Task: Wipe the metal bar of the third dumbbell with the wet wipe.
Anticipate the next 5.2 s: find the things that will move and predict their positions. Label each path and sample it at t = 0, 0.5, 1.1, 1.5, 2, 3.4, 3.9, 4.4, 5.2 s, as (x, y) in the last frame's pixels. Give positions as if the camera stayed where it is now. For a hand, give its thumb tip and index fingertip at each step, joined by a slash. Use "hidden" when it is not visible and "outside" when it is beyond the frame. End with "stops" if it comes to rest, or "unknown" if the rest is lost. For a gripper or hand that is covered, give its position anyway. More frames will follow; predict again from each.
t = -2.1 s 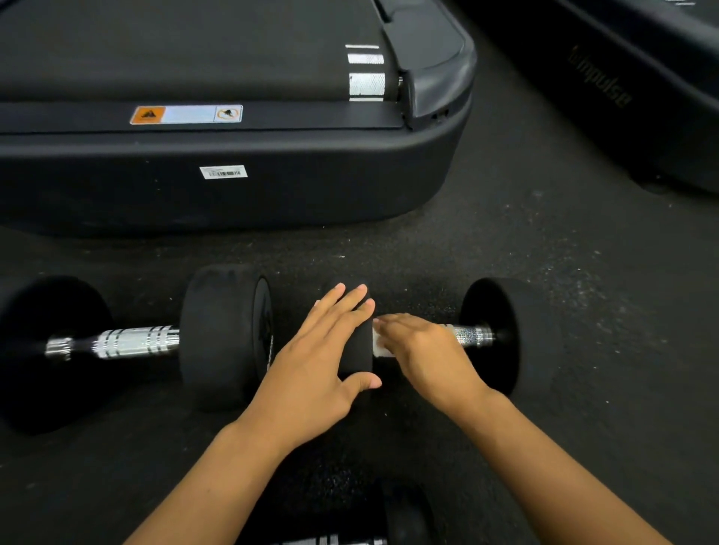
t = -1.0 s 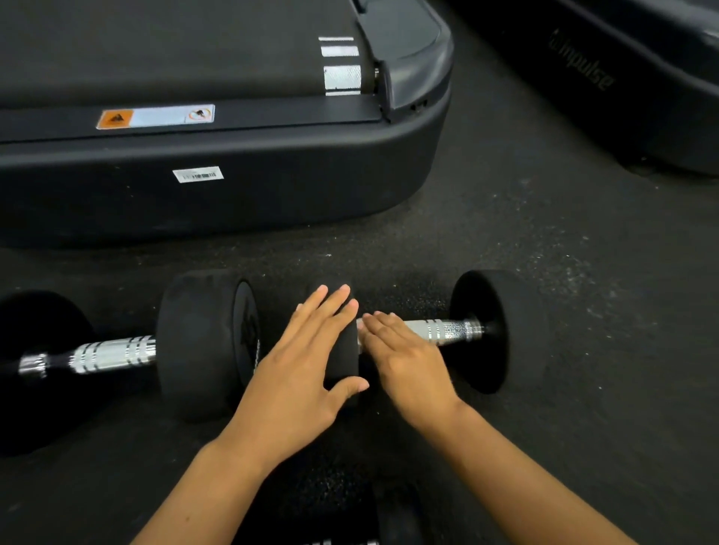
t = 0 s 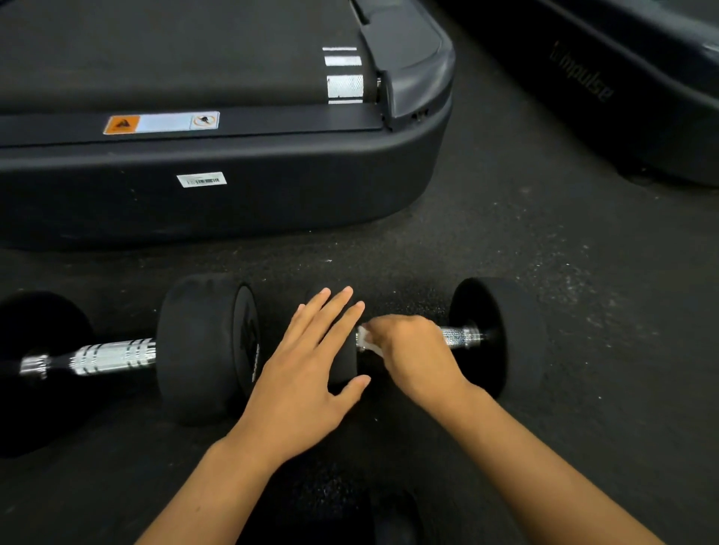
white wet wipe: (367, 340) (372, 333) (367, 347) (371, 350) (377, 352) (371, 337) (390, 341) (389, 335) (386, 345)
right hand: (378, 343)/(363, 329) (369, 319)/(361, 323) (373, 351)/(363, 337) (384, 348)/(371, 327) (390, 349)/(375, 327) (368, 320)/(367, 325) (385, 327)/(390, 336) (380, 318)/(382, 333) (401, 349)/(386, 332)

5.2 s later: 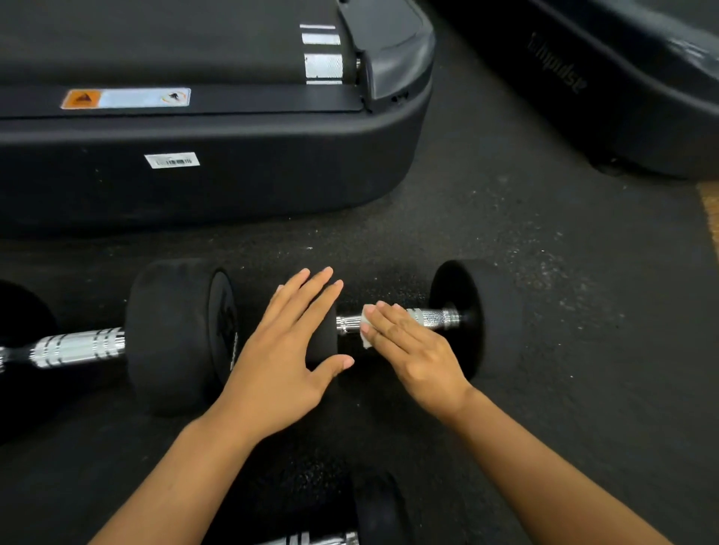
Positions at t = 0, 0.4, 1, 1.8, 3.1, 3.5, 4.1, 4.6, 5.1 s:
white wet wipe: (367, 329) (377, 332) (363, 318) (373, 332) (402, 324) (410, 320) (407, 314) (419, 316) (414, 314)
left hand: (353, 357)/(342, 277) (354, 361)/(345, 280) (355, 363)/(347, 279) (355, 360)/(346, 276) (392, 359)/(394, 315) (406, 336)/(414, 319) (395, 304)/(401, 303) (413, 320)/(419, 307) (398, 303)/(404, 298)
right hand: (382, 333)/(367, 316) (393, 331)/(374, 314) (360, 306)/(361, 310) (380, 335)/(365, 320) (455, 303)/(479, 256) (461, 309)/(476, 267) (462, 306)/(474, 265) stops

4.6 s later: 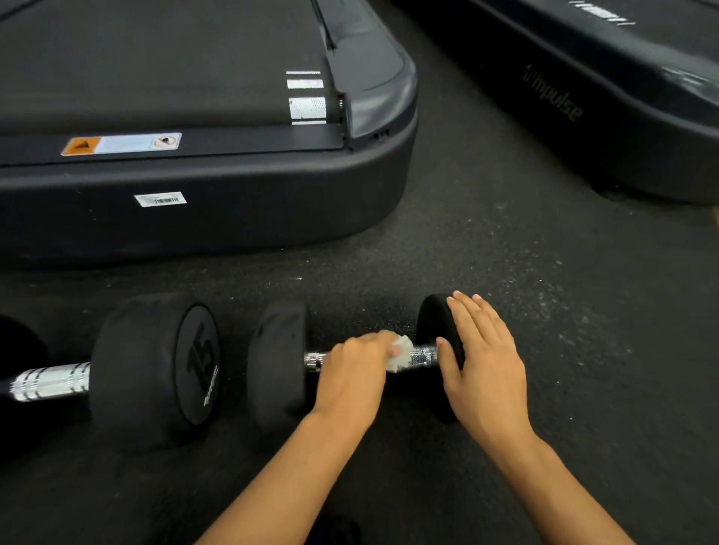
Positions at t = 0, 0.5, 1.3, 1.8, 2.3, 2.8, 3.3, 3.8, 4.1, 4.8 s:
white wet wipe: (399, 352) (393, 349) (392, 357) (390, 356) (397, 354) (424, 345) (418, 362) (435, 360) (433, 361) (427, 343)
left hand: (391, 355)/(399, 342) (377, 338)/(384, 332) (379, 377)/(392, 357) (374, 349)/(385, 332) (388, 346)/(398, 338) (419, 332)/(424, 336) (404, 369)/(416, 348) (423, 364)/(431, 348) (415, 375)/(427, 354) (424, 330)/(416, 342)

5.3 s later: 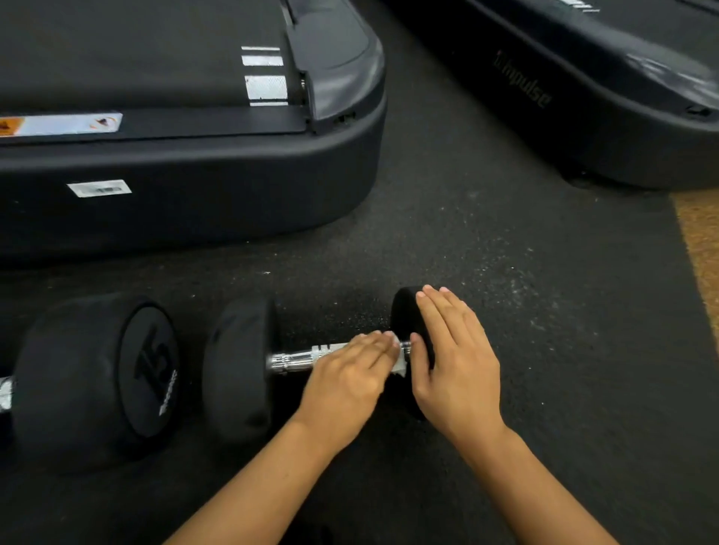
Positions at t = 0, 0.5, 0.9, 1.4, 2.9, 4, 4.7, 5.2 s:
white wet wipe: (399, 360) (401, 342) (395, 341) (397, 357) (335, 355) (289, 359) stops
left hand: (381, 368)/(391, 345) (389, 331)/(389, 329) (396, 327)/(386, 334) (385, 367)/(395, 343) (293, 400)/(268, 311) (294, 408)/(270, 309) (296, 404)/(267, 305) (297, 411)/(270, 310)
right hand: (417, 331)/(423, 292) (418, 327)/(421, 290) (418, 328)/(422, 290) (418, 327)/(421, 290) (354, 385)/(337, 343) (300, 365)/(287, 343) (302, 363)/(290, 339) (302, 347)/(300, 351)

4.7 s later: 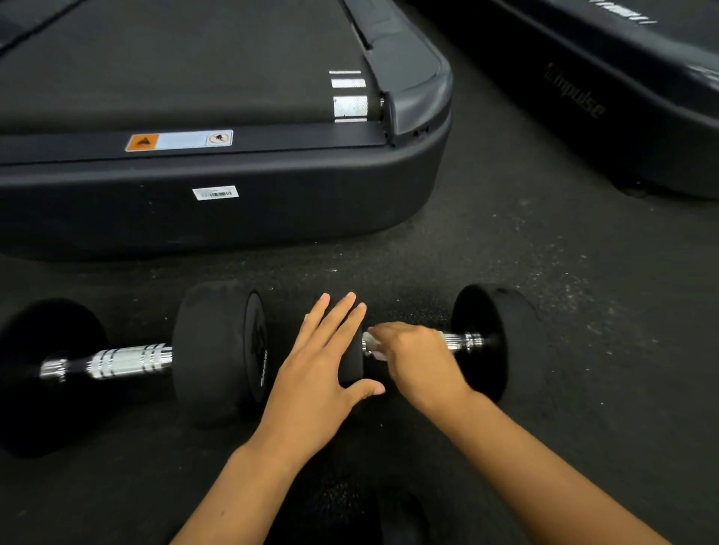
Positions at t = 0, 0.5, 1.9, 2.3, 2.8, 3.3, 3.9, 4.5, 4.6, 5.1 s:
white wet wipe: (374, 346) (374, 342) (368, 348) (373, 350) (387, 351) (375, 348) (394, 336) (410, 337) (388, 341) (430, 347)
left hand: (389, 379)/(367, 292) (390, 385)/(370, 297) (388, 388)/(372, 298) (390, 389)/(372, 300) (391, 388)/(374, 299) (387, 384)/(370, 297) (384, 391)/(368, 301) (386, 390)/(371, 301) (387, 388)/(370, 299) (437, 362)/(437, 311)
right hand: (382, 348)/(369, 327) (382, 334)/(378, 338) (378, 357)/(365, 332) (383, 349)/(363, 323) (401, 353)/(378, 330) (386, 352)/(376, 342) (399, 331)/(400, 336) (422, 336)/(411, 328) (401, 340)/(393, 335) (435, 353)/(428, 330)

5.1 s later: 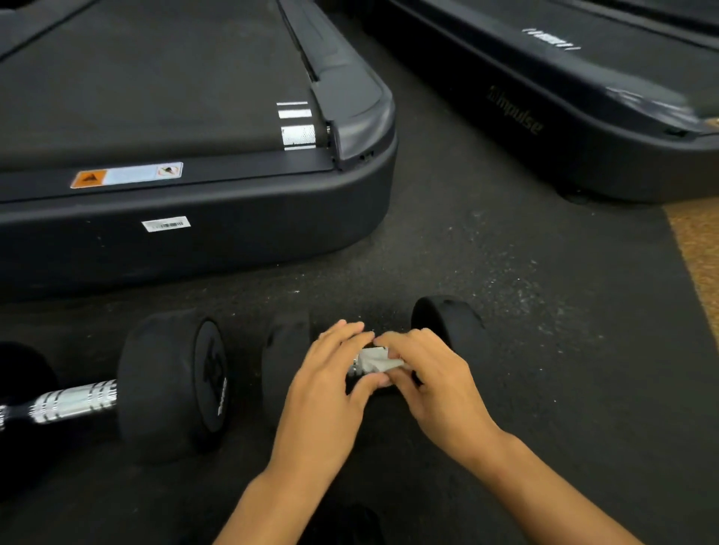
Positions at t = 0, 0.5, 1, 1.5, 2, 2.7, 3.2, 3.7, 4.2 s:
white wet wipe: (376, 361) (393, 356) (423, 350) (422, 356) (428, 353) (423, 348) (415, 344) (429, 356) (396, 357)
left hand: (384, 375)/(381, 325) (377, 393)/(393, 351) (412, 344)/(418, 337) (407, 366)/(417, 346) (418, 355)/(426, 341) (413, 350)/(418, 334) (408, 345)/(412, 338) (406, 380)/(419, 344) (374, 398)/(387, 359)
right hand: (382, 366)/(372, 344) (442, 335)/(441, 299) (444, 328)/(443, 297) stops

